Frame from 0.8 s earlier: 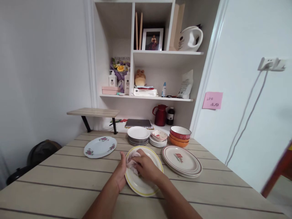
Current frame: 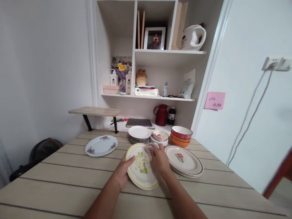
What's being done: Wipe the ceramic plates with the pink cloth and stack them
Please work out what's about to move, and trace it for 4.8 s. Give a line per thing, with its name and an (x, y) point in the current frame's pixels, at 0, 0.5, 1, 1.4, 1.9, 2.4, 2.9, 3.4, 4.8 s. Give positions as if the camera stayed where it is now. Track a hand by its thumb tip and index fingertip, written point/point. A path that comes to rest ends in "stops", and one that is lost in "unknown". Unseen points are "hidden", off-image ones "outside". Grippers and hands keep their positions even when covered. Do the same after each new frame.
yellow-rimmed floral plate: (144, 166) (142, 167) (144, 167) (145, 169) (142, 165) (146, 169) (139, 162) (144, 166) (137, 160)
pink cloth: (151, 150) (136, 171) (148, 154) (134, 162) (153, 152) (134, 154) (150, 160) (136, 155) (149, 161)
left hand: (136, 157)/(136, 149) (126, 150)/(140, 153) (136, 155)/(138, 150) (131, 151)/(140, 153) (135, 155)/(134, 151) (139, 161)/(135, 152) (134, 156)/(132, 149) (132, 151)/(139, 150) (130, 152)/(131, 148)
right hand: (153, 153)/(149, 149) (142, 180)/(133, 179) (150, 156)/(148, 154) (136, 170)/(133, 169) (155, 155)/(154, 150) (138, 160)/(131, 157) (154, 164)/(151, 159) (137, 159)/(136, 153) (153, 163)/(149, 160)

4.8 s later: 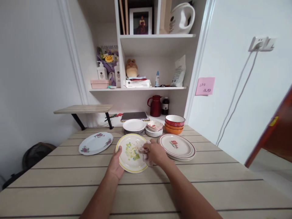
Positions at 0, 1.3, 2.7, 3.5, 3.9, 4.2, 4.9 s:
yellow-rimmed floral plate: (133, 153) (140, 157) (139, 155) (143, 156) (144, 160) (135, 152) (136, 156)
pink cloth: (146, 153) (132, 142) (134, 159) (138, 137) (132, 142) (146, 145) (134, 149)
left hand: (125, 146)/(126, 143) (128, 146)/(131, 141) (128, 147)/(131, 144) (137, 155)/(134, 143) (136, 157)/(134, 145) (128, 152)/(125, 143) (129, 150)/(130, 145)
right hand: (149, 153)/(145, 151) (132, 151)/(130, 142) (141, 164)/(141, 168) (141, 145)/(137, 138) (136, 148)/(130, 147) (150, 150)/(145, 147) (137, 153)/(133, 150)

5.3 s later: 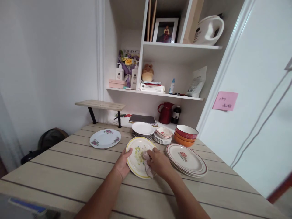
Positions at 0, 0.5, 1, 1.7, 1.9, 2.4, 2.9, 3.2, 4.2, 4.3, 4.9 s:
yellow-rimmed floral plate: (142, 158) (148, 164) (148, 164) (146, 162) (145, 161) (148, 162) (146, 161) (147, 162) (147, 160) stops
pink cloth: (148, 162) (145, 150) (137, 147) (151, 172) (157, 165) (141, 146) (154, 157) (143, 145) (154, 143) (148, 142) (156, 161)
left hand: (135, 149)/(137, 146) (133, 145)/(143, 146) (130, 145)/(144, 147) (137, 148)/(141, 145) (138, 150)/(139, 146) (136, 146)/(142, 145) (138, 148)/(138, 145) (137, 147)/(139, 144) (137, 147)/(138, 144) (137, 146)/(139, 144) (138, 150)/(136, 146)
right hand: (150, 163)/(148, 158) (146, 150)/(145, 147) (137, 156)/(136, 151) (156, 181)/(152, 181) (157, 165)/(157, 165) (142, 155)/(139, 150) (159, 161)/(155, 161) (142, 155)/(141, 146) (156, 149)/(152, 143) (149, 149)/(146, 143) (159, 164)/(155, 162)

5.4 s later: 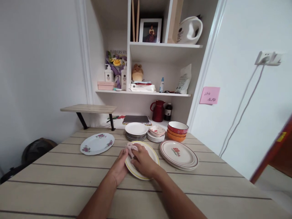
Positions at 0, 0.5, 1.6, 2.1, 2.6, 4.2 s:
yellow-rimmed floral plate: (142, 160) (138, 158) (137, 156) (144, 161) (145, 164) (139, 158)
pink cloth: (132, 150) (151, 161) (149, 157) (147, 142) (130, 151) hidden
right hand: (133, 162)/(129, 154) (153, 165)/(150, 163) (154, 161)/(151, 160) (148, 148)/(146, 142) (135, 160)/(126, 150) unknown

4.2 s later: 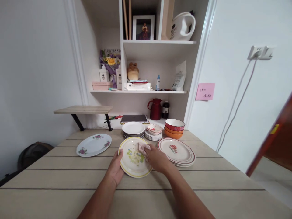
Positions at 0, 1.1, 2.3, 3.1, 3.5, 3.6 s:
yellow-rimmed floral plate: (136, 157) (138, 160) (137, 160) (138, 161) stops
pink cloth: hidden (147, 182) (135, 173) (142, 170) (133, 148) (138, 147)

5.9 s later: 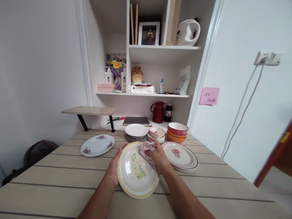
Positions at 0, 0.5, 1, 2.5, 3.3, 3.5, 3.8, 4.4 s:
yellow-rimmed floral plate: (138, 170) (139, 158) (145, 167) (139, 162) (142, 163) (142, 164) (142, 164) (140, 162)
pink cloth: (146, 150) (150, 148) (142, 146) (138, 163) (149, 156) (143, 170) (133, 153) (131, 162)
left hand: (123, 147)/(129, 143) (132, 155)/(130, 146) (135, 159)/(139, 149) (130, 153)/(134, 150) (132, 155)/(134, 151) (130, 152)/(134, 150) (126, 150)/(135, 149) (130, 153)/(132, 151)
right hand: (147, 152)/(148, 139) (151, 150)/(152, 146) (142, 149)/(142, 142) (149, 171)/(136, 156) (149, 158)/(149, 153) (143, 176)/(140, 167) (136, 159)/(134, 151) (134, 168)/(131, 158)

